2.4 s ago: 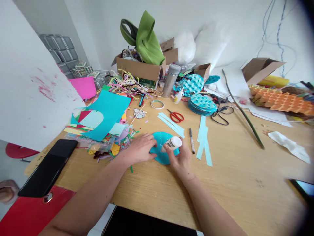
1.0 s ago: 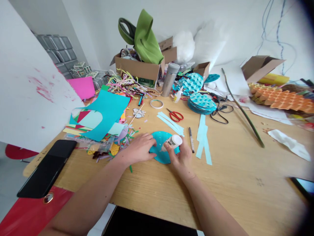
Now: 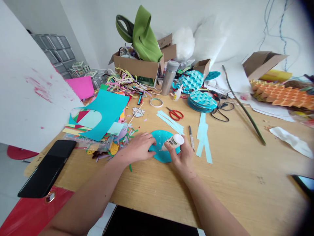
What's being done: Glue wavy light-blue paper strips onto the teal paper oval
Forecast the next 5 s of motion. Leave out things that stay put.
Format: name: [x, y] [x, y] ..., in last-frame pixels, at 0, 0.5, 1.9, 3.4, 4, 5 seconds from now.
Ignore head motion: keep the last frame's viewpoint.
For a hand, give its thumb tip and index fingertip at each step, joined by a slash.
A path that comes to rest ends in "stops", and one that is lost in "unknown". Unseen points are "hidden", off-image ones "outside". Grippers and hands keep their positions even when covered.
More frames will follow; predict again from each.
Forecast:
white glue bottle: [173, 142] [172, 141] [170, 150] [171, 149] [184, 143] [173, 147]
right hand: [167, 143]/[173, 146] [167, 143]/[173, 146] [163, 154]/[169, 153] [164, 152]/[170, 153] [179, 143]/[180, 143] [167, 150]/[170, 150]

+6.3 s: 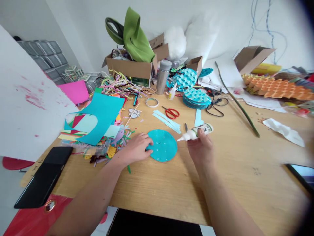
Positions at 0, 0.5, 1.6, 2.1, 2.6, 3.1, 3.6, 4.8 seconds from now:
white glue bottle: [196, 132] [199, 130] [180, 133] [164, 138] [157, 136] [152, 129] [152, 130] [150, 130]
teal paper oval: [161, 146] [162, 145] [162, 157] [162, 157] [162, 157] [162, 157] [162, 157] [172, 172]
light-blue paper strip: [204, 144] [204, 144] [204, 144] [204, 144] [204, 144] [205, 142] [213, 149] [227, 162]
left hand: [151, 150]/[153, 147] [151, 147]/[153, 146] [151, 135]/[148, 139] [163, 145]/[163, 132] [155, 139]/[157, 134] [148, 129]/[152, 129] [147, 131]/[150, 124] [162, 192]/[162, 180]
right hand: [199, 129]/[198, 130] [207, 126]/[203, 127] [186, 130]/[184, 131] [165, 135]/[167, 135] [167, 133]/[164, 130] [207, 149]/[205, 146] [224, 159]/[223, 162] [250, 184]/[245, 174]

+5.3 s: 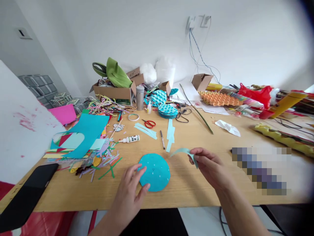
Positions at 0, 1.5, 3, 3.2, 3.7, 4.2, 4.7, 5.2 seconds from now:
light-blue paper strip: [185, 151] [176, 147] [173, 142] [162, 152] [154, 151] [175, 131] [177, 132] [175, 133]
left hand: [146, 183]/[147, 169] [143, 154]/[144, 148] [140, 149]/[140, 147] [139, 146]/[141, 145] [140, 147]/[139, 145] [151, 128]/[147, 125] [146, 143]/[144, 142] [147, 146]/[146, 147]
right hand: [194, 155]/[190, 154] [178, 139]/[179, 140] [171, 139]/[175, 140] [158, 151]/[158, 150] [157, 155]/[157, 154] [175, 133]/[178, 136] [175, 130]/[176, 131] [173, 130]/[175, 131]

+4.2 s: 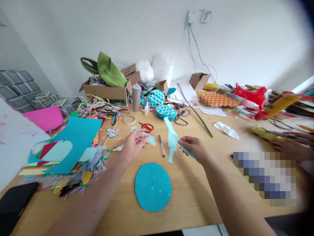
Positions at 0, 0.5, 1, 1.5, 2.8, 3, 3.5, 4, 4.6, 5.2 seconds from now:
light-blue paper strip: [177, 140] [177, 137] [175, 138] [168, 140] [159, 176] [161, 175] [161, 179] stops
left hand: [150, 137]/[145, 132] [144, 154]/[142, 152] [145, 157]/[144, 156] [142, 152]/[141, 149] [138, 168]/[138, 170] [139, 168]/[138, 171] stops
right hand: [176, 141]/[179, 144] [175, 134]/[175, 135] [173, 133]/[174, 135] [166, 140]/[170, 142] [157, 175]/[161, 182] [156, 174]/[161, 179] [153, 176]/[160, 182] [153, 176]/[160, 183] stops

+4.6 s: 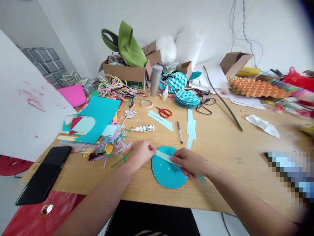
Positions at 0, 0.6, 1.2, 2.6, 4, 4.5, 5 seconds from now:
light-blue paper strip: [179, 163] [179, 163] [178, 163] [184, 161] [176, 156] stops
left hand: [155, 151]/[154, 153] [155, 152]/[155, 153] [155, 151]/[155, 153] [156, 163]/[160, 150] [159, 151]/[159, 149] stops
right hand: [170, 160]/[179, 166] [170, 160]/[179, 166] [171, 159]/[178, 166] [165, 152]/[175, 160] [189, 164]/[195, 173] [187, 162]/[195, 171] [184, 164]/[194, 173]

